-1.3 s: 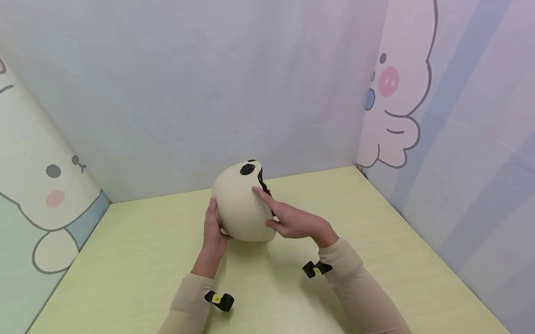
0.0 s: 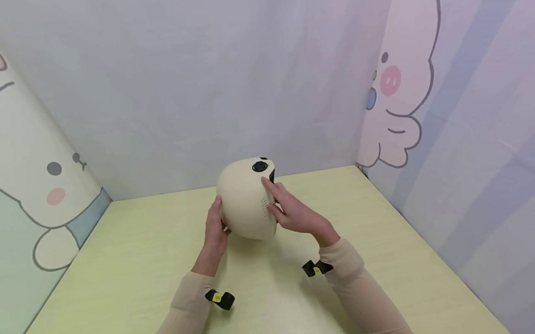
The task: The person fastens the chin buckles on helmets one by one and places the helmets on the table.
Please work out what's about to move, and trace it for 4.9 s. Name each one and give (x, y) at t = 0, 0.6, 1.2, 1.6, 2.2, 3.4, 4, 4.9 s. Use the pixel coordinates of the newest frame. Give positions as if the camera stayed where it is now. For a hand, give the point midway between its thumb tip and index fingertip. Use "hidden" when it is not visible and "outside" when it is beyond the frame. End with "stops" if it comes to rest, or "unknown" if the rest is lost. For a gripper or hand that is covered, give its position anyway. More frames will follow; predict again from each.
cream helmet: (246, 199) (247, 199) (248, 199) (248, 200) (252, 200) (254, 203) (255, 206) (256, 211)
left hand: (218, 196) (216, 196) (215, 196) (218, 199) (225, 197) (225, 200) stops

